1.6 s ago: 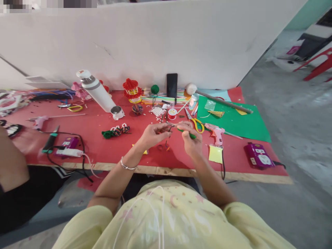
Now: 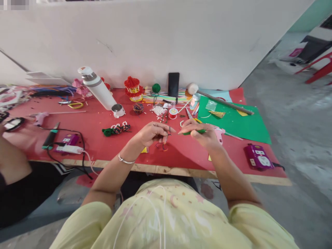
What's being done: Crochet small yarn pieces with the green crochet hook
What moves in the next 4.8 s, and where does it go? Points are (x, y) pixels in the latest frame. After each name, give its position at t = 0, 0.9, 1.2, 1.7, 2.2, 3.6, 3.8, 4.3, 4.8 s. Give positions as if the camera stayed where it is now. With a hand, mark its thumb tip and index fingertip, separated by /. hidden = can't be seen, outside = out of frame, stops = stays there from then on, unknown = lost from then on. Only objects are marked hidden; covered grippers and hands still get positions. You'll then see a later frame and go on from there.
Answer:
green crochet hook: (195, 132) (182, 144) (192, 134) (197, 129) (186, 132) (193, 133) (195, 132) (186, 137) (183, 140)
multicolored crocheted yarn piece: (163, 139) (169, 135) (164, 136) (160, 142) (167, 135) (163, 139) (163, 140) (169, 138) (169, 139)
left hand: (166, 135)/(175, 133) (172, 128)/(174, 120) (166, 131)/(173, 125) (167, 137)/(171, 137) (174, 133)/(175, 132) (168, 132)/(172, 124) (168, 132)/(172, 127) (177, 130)/(176, 121) (173, 130)/(173, 118)
right hand: (188, 134)/(180, 133) (172, 135)/(172, 127) (180, 135)/(176, 127) (191, 131)/(182, 131) (181, 131)/(177, 125) (180, 137)/(175, 129) (184, 135)/(179, 129) (177, 133)/(175, 127) (173, 136)/(172, 128)

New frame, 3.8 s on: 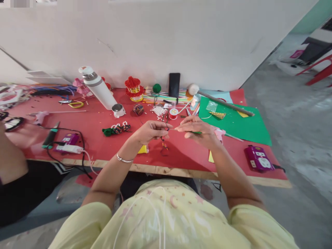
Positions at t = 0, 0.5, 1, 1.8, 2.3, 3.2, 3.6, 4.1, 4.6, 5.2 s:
green crochet hook: (196, 133) (187, 138) (183, 141) (195, 137) (200, 136) (189, 135) (192, 134) (184, 144) (195, 136) (200, 135)
left hand: (168, 133)/(172, 128) (177, 130)/(176, 122) (173, 131)/(174, 119) (171, 136)/(175, 129) (170, 136)/(172, 133) (175, 128)/(177, 129) (176, 129)/(175, 122) (176, 127)/(175, 121) (170, 132)/(172, 126) (168, 138)/(170, 135)
right hand: (185, 136)/(179, 130) (178, 134)/(175, 128) (173, 136)/(172, 129) (182, 139)/(176, 132) (186, 140)/(180, 134) (183, 133)/(179, 127) (187, 131)/(181, 128) (173, 136)/(172, 128) (182, 138)/(178, 129) (187, 138)/(181, 135)

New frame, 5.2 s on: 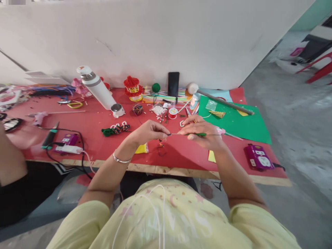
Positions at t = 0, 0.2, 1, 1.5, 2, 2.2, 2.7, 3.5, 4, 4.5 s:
green crochet hook: (199, 134) (198, 133) (185, 136) (179, 139) (185, 134) (185, 133) (182, 134) (174, 135) (179, 134) (183, 139)
multicolored crocheted yarn piece: (161, 142) (161, 142) (169, 138) (165, 137) (154, 138) (151, 139) (149, 142) (159, 140) (159, 139) (156, 140)
left hand: (167, 138)/(169, 134) (169, 139)/(171, 135) (173, 131)/(173, 122) (171, 125)/(168, 116) (162, 130)/(165, 123) (161, 130)/(164, 124) (157, 132)/(162, 127) (166, 132)/(170, 126) (164, 129)/(165, 119) (162, 133)/(166, 126)
right hand: (186, 138)/(180, 134) (190, 135)/(182, 134) (177, 133)/(174, 126) (171, 136)/(171, 127) (174, 136)/(169, 129) (175, 135)/(169, 129) (172, 137)/(167, 133) (174, 132)/(168, 129) (174, 132)/(169, 128) (173, 140)/(169, 133)

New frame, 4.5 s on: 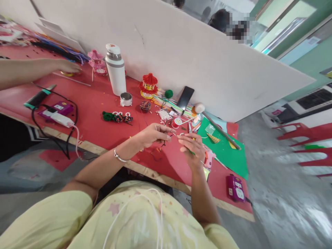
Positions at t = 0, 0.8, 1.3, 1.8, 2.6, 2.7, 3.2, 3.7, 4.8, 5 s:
green crochet hook: (190, 151) (189, 146) (187, 149) (194, 149) (188, 148) (190, 148) (191, 148) (182, 153) (199, 150) (198, 151)
multicolored crocheted yarn piece: (162, 143) (172, 144) (167, 145) (165, 145) (172, 147) (172, 147) (166, 145) (167, 146) (160, 146) (159, 146)
left hand: (172, 139)/(175, 133) (180, 141)/(181, 136) (172, 137)/(176, 131) (174, 144)/(179, 135) (177, 147)/(175, 150) (177, 144)/(177, 148) (182, 138)/(181, 135) (179, 137)/(178, 129) (173, 141)/(175, 139) (173, 141)/(175, 139)
right hand: (179, 149)/(178, 141) (185, 141)/(182, 137) (178, 144)/(176, 137) (184, 147)/(183, 140) (186, 144)/(181, 140) (183, 143)/(181, 139) (185, 143)/(182, 139) (176, 145)/(178, 137) (187, 149)/(184, 143) (186, 150)/(183, 143)

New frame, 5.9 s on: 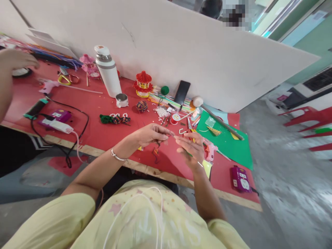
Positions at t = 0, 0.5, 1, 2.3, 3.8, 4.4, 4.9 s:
green crochet hook: (188, 153) (197, 146) (191, 144) (194, 147) (196, 131) (205, 121) (189, 111)
multicolored crocheted yarn piece: (157, 147) (156, 147) (162, 144) (157, 144) (165, 140) (173, 128) (172, 120)
left hand: (170, 139)/(174, 136) (172, 143)/(174, 142) (175, 136)/(177, 134) (168, 140)/(173, 136) (169, 137)/(169, 135) (151, 110)/(148, 108) (171, 113)/(172, 108)
right hand: (176, 149)/(175, 141) (190, 144)/(182, 141) (186, 140)/(182, 135) (183, 148)/(179, 139) (192, 126)/(187, 125) (199, 113)/(189, 113) (180, 108)/(174, 111)

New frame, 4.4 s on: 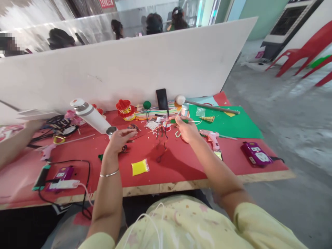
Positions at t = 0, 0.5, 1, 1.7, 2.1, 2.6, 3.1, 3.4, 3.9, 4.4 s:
green crochet hook: (184, 121) (165, 120) (163, 141) (128, 170) (128, 180) (127, 187) (129, 153) (140, 156) (134, 168) (134, 168)
multicolored crocheted yarn piece: (163, 138) (156, 133) (154, 155) (145, 204) (147, 204) (152, 210) (160, 191) (161, 187) (154, 188) (153, 190)
left hand: (136, 132)/(135, 131) (153, 128)/(153, 122) (155, 146)/(154, 150) (129, 184)/(133, 177) (130, 190)/(134, 184) (133, 195)/(139, 187) (136, 157)/(135, 159) (142, 152)/(137, 156) (144, 175)/(146, 178) (141, 183)/(143, 178)
right hand: (175, 117)/(169, 120) (156, 122)/(154, 125) (152, 145)/(152, 144) (140, 191)/(145, 185) (147, 184)/(150, 181) (152, 190)/(155, 187) (152, 179)/(155, 177) (153, 175)/(156, 175) (147, 179)/(145, 167) (149, 186)/(149, 177)

